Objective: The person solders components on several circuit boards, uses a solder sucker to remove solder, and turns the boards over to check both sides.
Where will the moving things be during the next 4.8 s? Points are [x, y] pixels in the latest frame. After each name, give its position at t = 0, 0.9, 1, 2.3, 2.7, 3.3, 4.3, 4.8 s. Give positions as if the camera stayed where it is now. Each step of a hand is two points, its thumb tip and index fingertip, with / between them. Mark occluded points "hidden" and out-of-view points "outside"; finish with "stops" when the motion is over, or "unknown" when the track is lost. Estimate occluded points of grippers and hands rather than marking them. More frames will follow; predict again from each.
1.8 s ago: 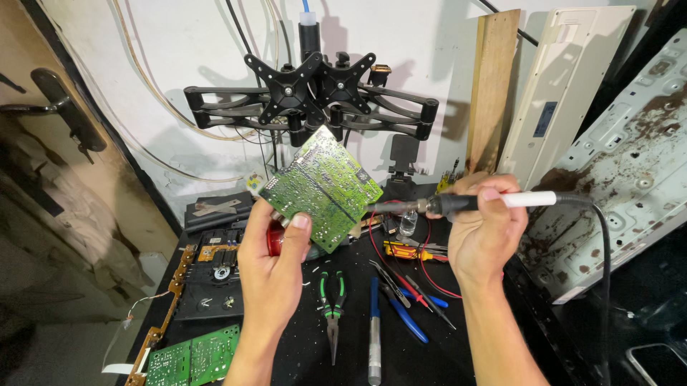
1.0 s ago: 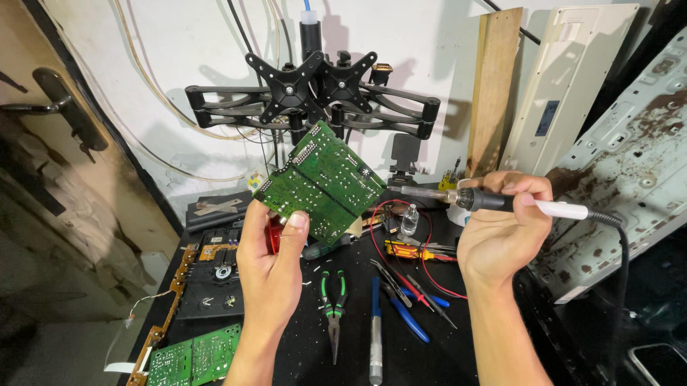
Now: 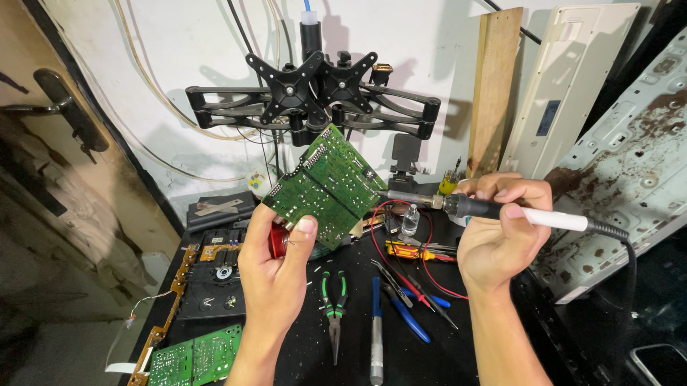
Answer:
square green circuit board: [324, 188] [324, 191] [324, 191] [338, 194] [339, 189] [345, 204] [359, 218] [365, 223]
soldering iron: [483, 209] [480, 211] [480, 212] [452, 165] [435, 174] [431, 181] [417, 180] [420, 179]
red spool of solder wire: [278, 240] [274, 241] [274, 241] [283, 231] [287, 230] [294, 234] stops
left hand: [308, 220]/[304, 203] [307, 217]/[297, 193] [306, 217]/[298, 192] [312, 212]/[311, 190] [313, 210]/[315, 189] [314, 209]/[337, 210] [328, 219]/[317, 197] [330, 219]/[320, 201]
right hand: [515, 207]/[506, 204] [512, 211]/[503, 205] [510, 212]/[503, 206] [419, 194]/[441, 173] [388, 210]/[416, 183] [391, 204]/[412, 193] [395, 204]/[410, 184] [400, 201]/[415, 186]

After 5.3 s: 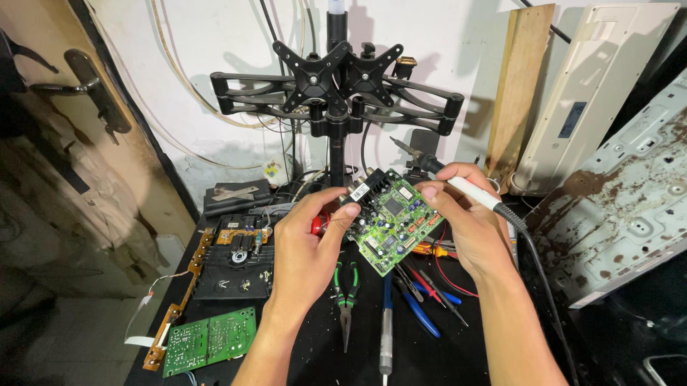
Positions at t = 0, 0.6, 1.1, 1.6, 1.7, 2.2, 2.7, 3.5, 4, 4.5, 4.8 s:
soldering iron: [443, 172] [445, 173] [445, 172] [446, 174] [445, 172] [440, 172] [440, 174] [440, 175] [443, 173] [442, 172] [457, 165]
left hand: [354, 209]/[344, 191] [355, 207]/[344, 193] [355, 209]/[344, 193] [357, 209]/[343, 193] [364, 217]/[345, 197] [357, 210]/[343, 198] [355, 209]/[342, 198] [350, 205]/[339, 195] [354, 211]/[346, 196] [341, 203]/[342, 195] [335, 196]/[344, 215]
right hand: [427, 192]/[440, 177] [432, 187]/[438, 179] [431, 189]/[440, 178] [429, 191]/[435, 178] [422, 197]/[433, 178] [430, 185]/[430, 178] [438, 186]/[435, 176] [432, 194]/[435, 183] [433, 190]/[439, 179] [439, 192]/[440, 177] [443, 189]/[452, 171]

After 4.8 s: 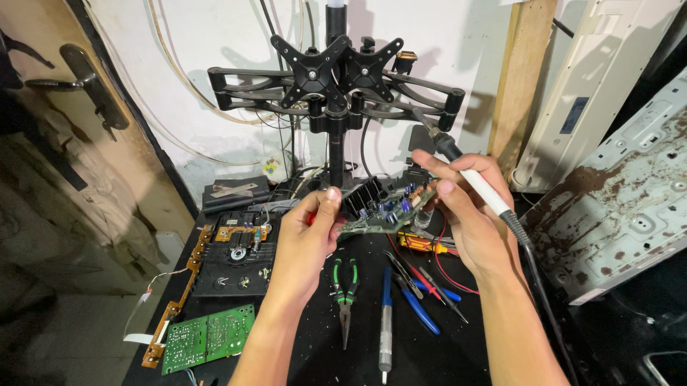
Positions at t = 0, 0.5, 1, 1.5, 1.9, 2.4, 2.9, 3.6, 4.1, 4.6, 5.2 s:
square green circuit board: [384, 210] [388, 201] [392, 198] [397, 209] [393, 195] [392, 190] [393, 194] [365, 211] [242, 232] [240, 235] [247, 245]
soldering iron: [458, 161] [458, 165] [463, 162] [462, 162] [466, 161] [467, 161] [467, 161] [440, 174] [366, 228] [354, 239] [356, 238]
red spool of solder wire: [312, 217] [335, 244] [341, 246] [342, 234] [310, 216] [311, 215] [311, 217] [296, 221] [209, 243] [213, 244] [212, 249]
left hand: [335, 192]/[345, 211] [341, 199]/[352, 229] [345, 203]/[356, 239] [347, 198]/[355, 223] [341, 201]/[339, 189] [344, 204]/[339, 188] [340, 201]/[339, 189] [335, 209]/[324, 203] [228, 229]/[214, 235] [231, 234]/[207, 232] [231, 241]/[212, 236]
right hand: [444, 185]/[454, 167] [441, 187]/[453, 174] [448, 180]/[458, 171] [451, 176]/[454, 173] [448, 179]/[463, 167] [448, 182]/[465, 165] [446, 184]/[462, 166] [415, 196]/[427, 175] [343, 239]/[349, 223] [332, 251]/[336, 237] [334, 250]/[337, 235]

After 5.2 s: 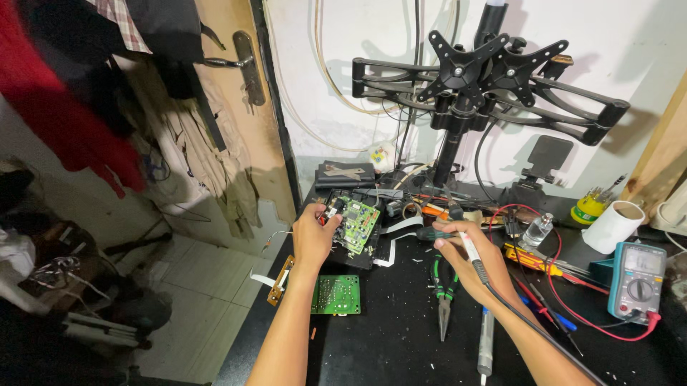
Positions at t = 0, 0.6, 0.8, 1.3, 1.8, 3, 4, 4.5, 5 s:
square green circuit board: [353, 222] [356, 204] [357, 209] [316, 203] stops
soldering iron: [465, 238] [468, 236] [469, 233] [473, 230] [537, 223] outside outside hidden hidden
red spool of solder wire: [321, 219] [328, 208] [331, 205] [338, 195] [431, 229] hidden hidden hidden [445, 257]
left hand: [338, 215]/[322, 207] [340, 192]/[327, 197] [345, 196]/[328, 197] [353, 190]/[341, 179] [444, 230]/[447, 227] outside outside outside [435, 228]/[447, 229]
right hand: [439, 244]/[445, 231] [444, 242]/[451, 230] [446, 241]/[452, 228] [460, 228]/[454, 221] [526, 230]/[518, 219] outside outside outside [470, 240]/[469, 238]

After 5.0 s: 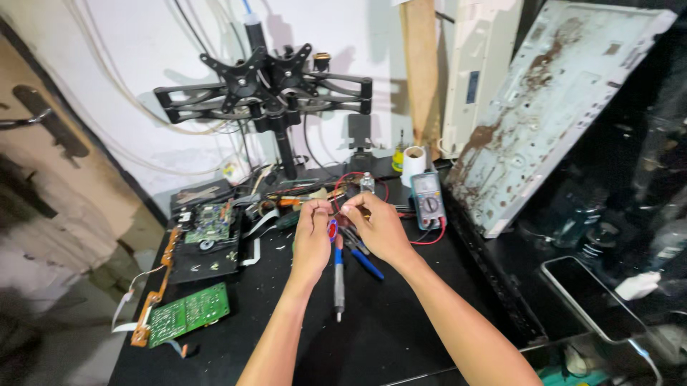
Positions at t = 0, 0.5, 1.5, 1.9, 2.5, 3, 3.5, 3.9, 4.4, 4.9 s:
red spool of solder wire: [333, 228] [294, 233] [338, 219] [329, 220] [329, 220] [329, 220] [329, 220] [329, 220] hidden hidden
green and yellow power supply board: [189, 313] [189, 313] [189, 313] [189, 313] [174, 299] [186, 296] [190, 299] [220, 240] [335, 199] [361, 190]
long narrow brown circuit board: [159, 285] [159, 285] [159, 285] [159, 285] [180, 256] [176, 255] [185, 259] [188, 241] [190, 267] [190, 267]
left hand: [321, 208]/[331, 207] [281, 221]/[290, 216] [310, 230]/[316, 232] [252, 220]/[260, 218] [196, 272]/[183, 267] [182, 269]/[179, 264] [187, 260]/[179, 266] [179, 237]/[195, 234] [305, 214]/[318, 197] [353, 196]/[350, 188]
right hand: [347, 209]/[348, 209] [299, 250]/[299, 233] [335, 222]/[349, 217] [284, 253]/[283, 240] [218, 305]/[215, 281] [225, 305]/[223, 278] [231, 317]/[223, 278] [260, 266]/[254, 219] [358, 206]/[339, 201] [392, 198]/[362, 195]

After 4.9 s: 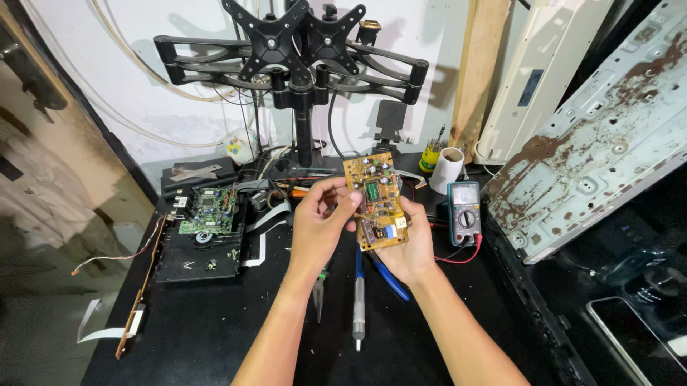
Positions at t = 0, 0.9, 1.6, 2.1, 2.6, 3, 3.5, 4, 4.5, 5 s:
green and yellow power supply board: [376, 200] [390, 201] [385, 204] [384, 204] [385, 204] [384, 206] [381, 202] [375, 202] stops
left hand: [355, 195]/[351, 183] [384, 227]/[373, 177] [368, 202]/[367, 193] [365, 200]/[366, 192] [363, 199]/[367, 190] [363, 200]/[365, 191] [358, 197]/[355, 181] [331, 185]/[349, 181] [327, 181]/[349, 181] [332, 182]/[356, 183]
right hand: [403, 198]/[365, 192] [421, 196]/[377, 186] [418, 201]/[377, 194] [415, 200]/[373, 194] [416, 200]/[374, 195] [415, 200]/[374, 196] [413, 203]/[375, 197] [366, 229]/[377, 195] stops

